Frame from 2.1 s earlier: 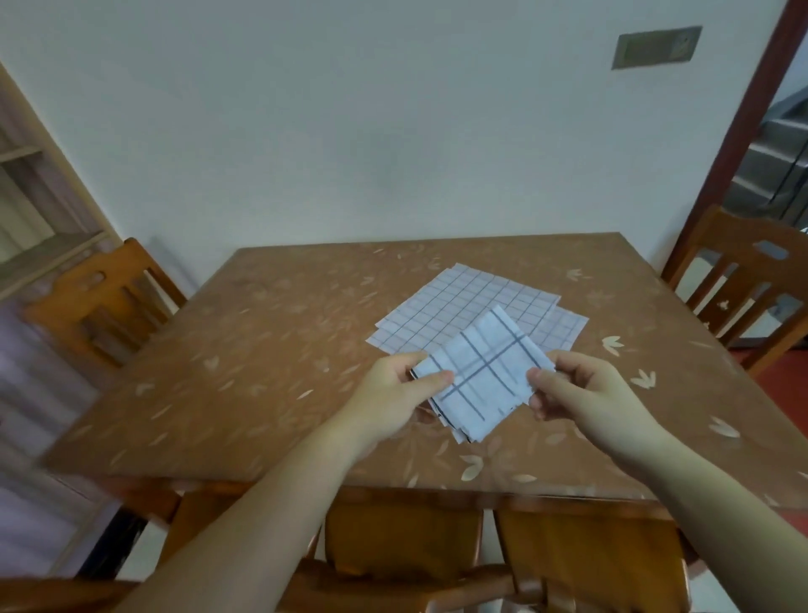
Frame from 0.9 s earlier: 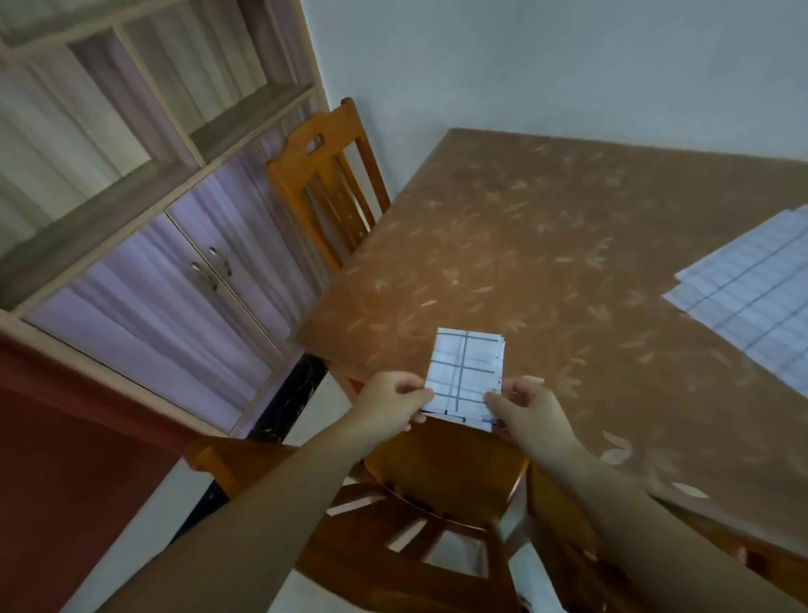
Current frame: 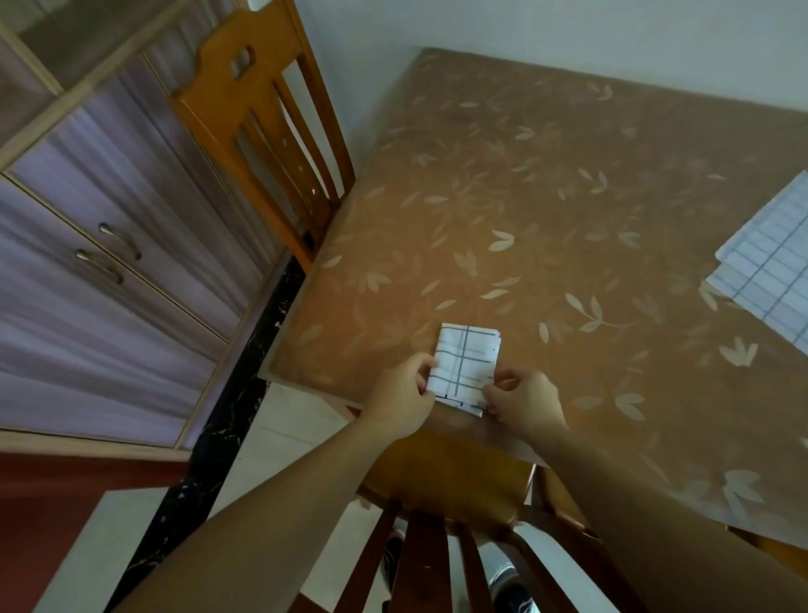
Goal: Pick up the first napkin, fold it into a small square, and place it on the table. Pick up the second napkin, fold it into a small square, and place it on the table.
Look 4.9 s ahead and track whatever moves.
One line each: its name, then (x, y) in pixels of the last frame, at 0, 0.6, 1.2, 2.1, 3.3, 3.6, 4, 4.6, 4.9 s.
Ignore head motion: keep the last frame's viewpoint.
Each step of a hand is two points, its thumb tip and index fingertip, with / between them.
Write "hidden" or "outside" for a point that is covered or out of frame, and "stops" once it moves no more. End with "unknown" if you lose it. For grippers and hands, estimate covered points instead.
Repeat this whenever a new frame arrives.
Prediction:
white checked napkin: (463, 367) (472, 381) (454, 357) stops
white checked napkin: (775, 263) (775, 263) (775, 263) (775, 263) (797, 317) outside outside outside outside
left hand: (431, 387)/(439, 359) (501, 366)/(501, 344) outside outside outside outside outside outside outside
right hand: (490, 385)/(487, 382) (646, 401)/(650, 391) outside outside outside outside outside outside outside

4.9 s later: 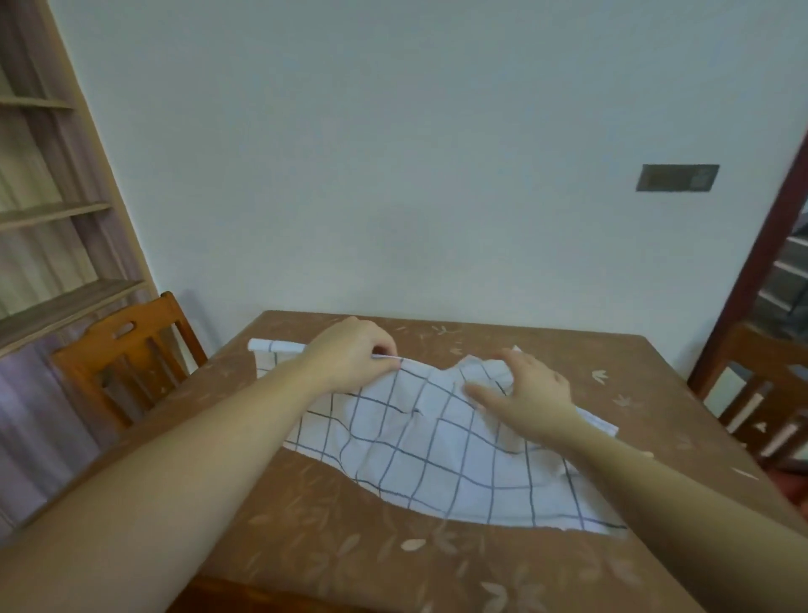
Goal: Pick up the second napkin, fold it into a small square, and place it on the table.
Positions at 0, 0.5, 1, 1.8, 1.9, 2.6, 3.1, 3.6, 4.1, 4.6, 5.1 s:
white checked napkin: (429, 440) (446, 466) (393, 488) (357, 475) (331, 475) (297, 488) (300, 511) (310, 466) (333, 446) (357, 443) (361, 436)
left hand: (400, 358)/(394, 370) (364, 406)/(367, 411) (404, 423)/(404, 400) (321, 404)/(347, 384) (308, 399)/(325, 392) (285, 380)/(282, 373) (296, 405)/(303, 409) (266, 354)/(277, 355) (259, 329)/(274, 332) (275, 322)/(301, 324) (254, 314)/(303, 322)
right hand: (467, 384)/(491, 355) (569, 370)/(575, 350) (417, 317)/(396, 302) (359, 394)/(375, 377) (349, 380)/(363, 373) (299, 348)/(280, 342) (293, 388)/(274, 381) (314, 365)/(326, 387) (372, 310)/(381, 346) (399, 273)/(412, 318) (400, 246)/(425, 299)

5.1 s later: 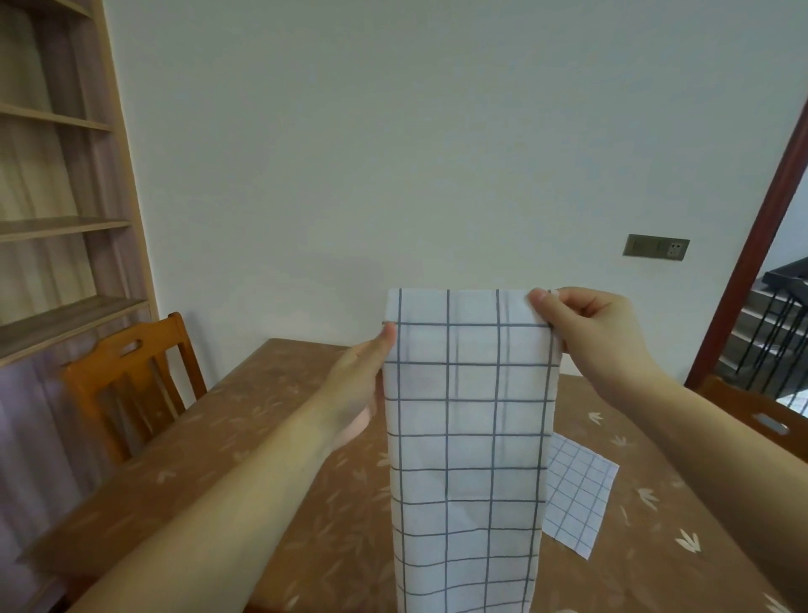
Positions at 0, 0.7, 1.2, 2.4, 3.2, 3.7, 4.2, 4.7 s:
white checked napkin: (470, 445) (477, 465) (490, 474) (456, 460) (455, 460) (453, 464) (452, 471) (415, 463)
left hand: (401, 333)/(425, 344) (427, 412)/(430, 420) (435, 429)/(430, 430) (442, 419)/(441, 420) (433, 369)/(447, 370) (429, 372)/(447, 381) (439, 363)/(447, 392) (377, 354)/(395, 363)
right hand: (532, 288)/(543, 330) (508, 407)/(494, 415) (526, 404)/(518, 392) (493, 404)/(493, 406) (458, 365)/(446, 366) (455, 376)/(445, 393) (454, 373)/(455, 398) (480, 454)/(531, 486)

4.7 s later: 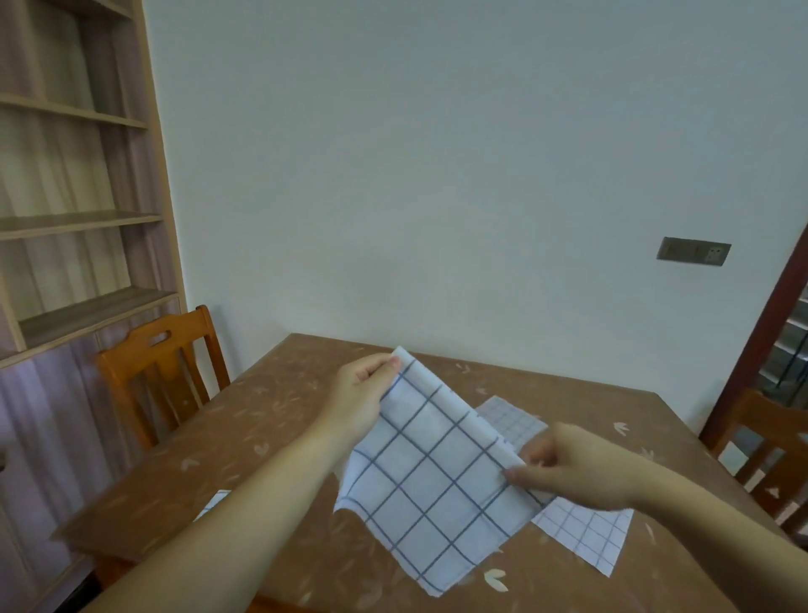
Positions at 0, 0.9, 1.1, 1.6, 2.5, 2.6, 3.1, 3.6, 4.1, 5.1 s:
white checked napkin: (433, 470) (489, 455) (495, 452) (543, 444) (562, 425) (564, 418) (533, 375) (532, 387) (548, 406) (561, 463)
left hand: (397, 357)/(415, 367) (396, 417)/(404, 417) (402, 417)/(407, 417) (493, 421)/(490, 420) (536, 353)/(489, 382) (540, 357)/(502, 380) (483, 322)/(452, 360) (457, 376)/(470, 364) (477, 358)/(501, 394) (529, 374)/(520, 397)
right hand: (501, 465)/(555, 502) (549, 390)/(546, 396) (554, 386)/(561, 401) (540, 361)/(544, 367) (580, 297)/(611, 331) (584, 290)/(619, 323) (634, 285)/(573, 307) (572, 390)/(550, 388) (613, 384)/(585, 393) (554, 355)/(576, 396)

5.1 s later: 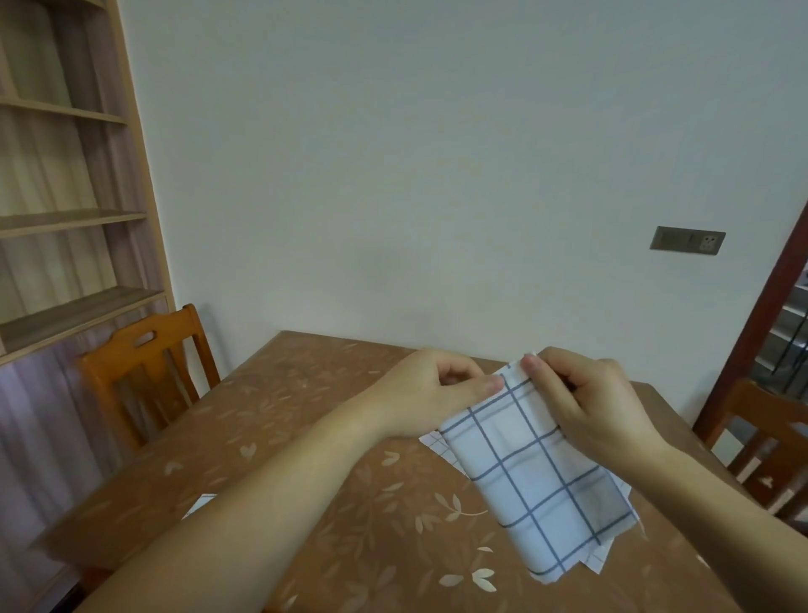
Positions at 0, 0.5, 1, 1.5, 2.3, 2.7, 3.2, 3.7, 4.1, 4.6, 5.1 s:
white checked napkin: (535, 474) (540, 483) (496, 435) (495, 391) (520, 434) (526, 412) (550, 471) (519, 415) (514, 388) (500, 423) (446, 446)
left hand: (503, 378)/(493, 403) (520, 374)/(495, 402) (457, 342)/(421, 377) (498, 390)/(502, 372) (467, 389)/(488, 388) (497, 401)/(494, 416) (513, 448)/(522, 448) (482, 390)/(497, 411) (470, 371)/(487, 382) (473, 409)/(484, 412) (423, 430)/(429, 433)
right hand: (529, 358)/(554, 401) (522, 362)/(530, 405) (523, 390)/(572, 434) (546, 365)/(560, 432) (564, 406)/(547, 420) (593, 391)/(559, 410) (521, 388)/(551, 431) (538, 383)/(526, 418) (528, 416)/(519, 440) (530, 403)/(519, 415) (479, 456)/(472, 465)

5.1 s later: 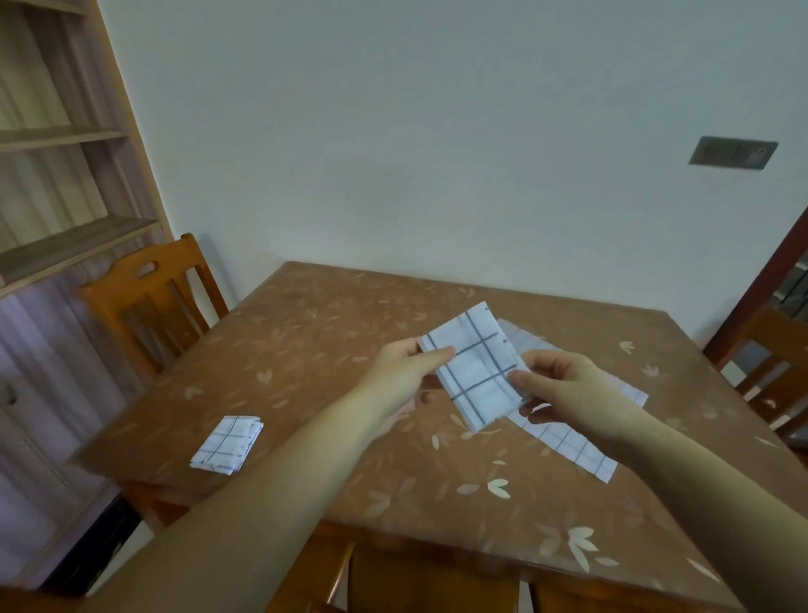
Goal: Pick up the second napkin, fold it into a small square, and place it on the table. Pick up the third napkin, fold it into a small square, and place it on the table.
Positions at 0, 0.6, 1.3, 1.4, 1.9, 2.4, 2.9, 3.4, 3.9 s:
white checked napkin: (476, 367) (460, 433) (438, 493) (439, 493) (456, 494) stops
white checked napkin: (566, 436) (566, 436) (566, 436) (566, 436) (566, 436) (566, 436) (566, 436) (566, 436) (591, 385)
left hand: (453, 350)/(458, 353) (423, 441)/(429, 447) (409, 500)/(402, 492) (411, 493)/(406, 488) (550, 442)/(526, 402) (758, 486)/(701, 433) (646, 444)/(606, 416) (600, 436)/(560, 415) (565, 414)/(516, 390)
right hand: (513, 376)/(505, 384) (487, 452)/(481, 451) (468, 505)/(467, 508) (472, 500)/(473, 502) (691, 489)/(697, 458) outside (739, 440)/(718, 404) (626, 437)/(611, 409) (577, 412)/(584, 387)

